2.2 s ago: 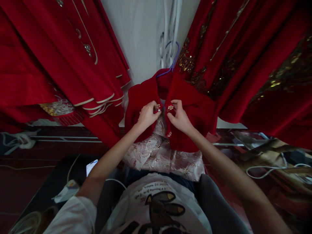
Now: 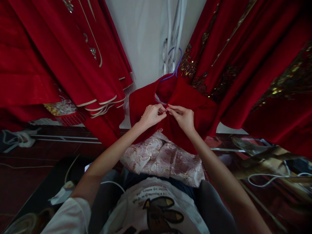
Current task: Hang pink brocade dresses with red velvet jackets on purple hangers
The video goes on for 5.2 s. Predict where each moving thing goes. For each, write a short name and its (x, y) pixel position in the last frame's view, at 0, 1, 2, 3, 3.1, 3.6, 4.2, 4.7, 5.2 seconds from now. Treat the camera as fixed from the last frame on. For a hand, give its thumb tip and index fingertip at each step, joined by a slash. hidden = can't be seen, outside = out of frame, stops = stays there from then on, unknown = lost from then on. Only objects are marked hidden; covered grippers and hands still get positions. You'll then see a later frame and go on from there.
red velvet jacket: (172, 107) (174, 107) (171, 113) stops
left hand: (165, 114)/(166, 113) (166, 113)/(166, 113) (159, 139)/(157, 134) (152, 126)/(145, 120) (154, 125)/(146, 120) (149, 121)/(147, 119) (151, 122)/(151, 118) (149, 120)/(150, 118) (155, 139)/(155, 134)
right hand: (169, 110)/(168, 106) (180, 123)/(178, 115) (163, 134)/(161, 128) (174, 136)/(176, 131) (171, 136)/(175, 132) (155, 122)/(157, 119) (154, 120)/(154, 118) (154, 119)/(154, 119) (169, 132)/(166, 131)

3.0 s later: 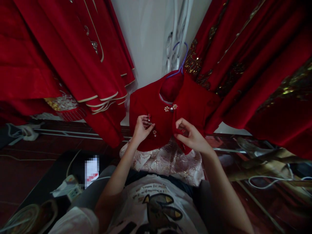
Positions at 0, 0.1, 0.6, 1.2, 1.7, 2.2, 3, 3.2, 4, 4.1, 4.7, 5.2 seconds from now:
left hand: (153, 124)/(146, 118) (155, 123)/(148, 117) (150, 119)/(149, 117) (152, 119)/(152, 116) (150, 118)/(152, 116) (156, 137)/(156, 131) (154, 135)/(153, 133) (154, 135)/(154, 132) (155, 135)/(155, 134) (153, 135)/(154, 133) (155, 135)/(156, 132) (156, 134)/(156, 133)
right hand: (175, 134)/(178, 130) (173, 134)/(177, 130) (156, 120)/(159, 116) (155, 118)/(155, 116) (155, 116)/(155, 116) (171, 130)/(167, 129) (158, 138)/(159, 134) (158, 134)/(157, 131) (159, 133)/(158, 132) (159, 133)/(158, 132) (164, 140)/(161, 135) (162, 136)/(161, 133)

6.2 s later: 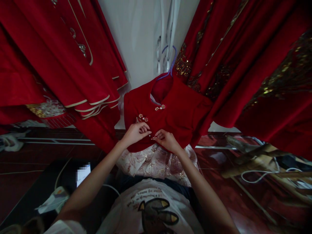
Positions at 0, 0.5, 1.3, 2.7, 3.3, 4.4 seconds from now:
red velvet jacket: (166, 114) (166, 114) (169, 116) (167, 96) (171, 90) (128, 135)
pink brocade dress: (156, 161) (156, 161) (156, 161) (156, 161) (156, 161) (163, 141)
left hand: (150, 132)/(149, 130) (144, 119)/(145, 119) (162, 110)/(162, 108) (143, 105)/(150, 94) (120, 92)/(125, 90) (142, 94)/(142, 93)
right hand: (155, 139)/(156, 137) (154, 139)/(155, 138) (166, 148)/(164, 145) (171, 108)/(189, 99) (202, 93)/(215, 85) (214, 96)/(211, 95)

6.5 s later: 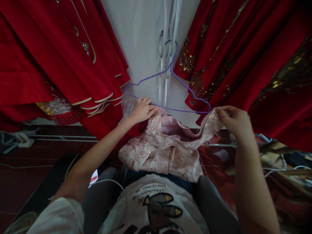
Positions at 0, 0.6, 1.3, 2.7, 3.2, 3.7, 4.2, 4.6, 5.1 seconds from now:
red velvet jacket: (133, 133) (133, 133) (133, 133) (133, 133) (129, 97) (142, 105) (136, 112) (136, 104) (131, 104)
pink brocade dress: (165, 146) (164, 145) (164, 139) (162, 137) (164, 138) (166, 141) (164, 139) stops
left hand: (158, 110)/(155, 112) (161, 112)/(158, 113) (132, 96)/(134, 99) (134, 119)/(133, 119) (128, 77)/(127, 77) (167, 90)/(164, 94) (137, 95)/(136, 100) (149, 100)/(150, 103) (136, 80)/(140, 85)

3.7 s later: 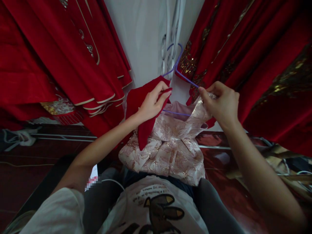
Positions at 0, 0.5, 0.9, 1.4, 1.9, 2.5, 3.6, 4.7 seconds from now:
red velvet jacket: (144, 107) (138, 114) (138, 106) (133, 106) (143, 101) (156, 94) (169, 107) (169, 109)
left hand: (169, 93)/(166, 96) (139, 97)/(138, 102) (151, 102)/(152, 104) (138, 82)/(142, 87) (148, 90)/(145, 92) (148, 93)/(145, 94) (159, 110)/(160, 111) (164, 114)/(164, 110)
right hand: (201, 89)/(203, 94) (180, 88)/(181, 92) (166, 99)/(165, 104) (162, 97)/(161, 103) (168, 96)/(168, 90) (212, 93)/(208, 89) (171, 110)/(173, 105) (169, 109)/(169, 105)

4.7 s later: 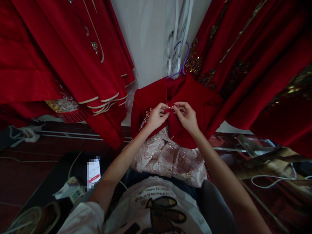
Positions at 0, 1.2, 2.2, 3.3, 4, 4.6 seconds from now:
left hand: (169, 114)/(169, 109) (172, 110)/(174, 110) (153, 114)/(151, 113) (155, 117)/(155, 114) (153, 118)/(152, 114) (154, 130)/(149, 128)
right hand: (175, 109)/(175, 105) (174, 113)/(174, 100) (159, 118)/(163, 113) (159, 115)/(158, 112) (160, 116)/(158, 114) (166, 134)/(169, 130)

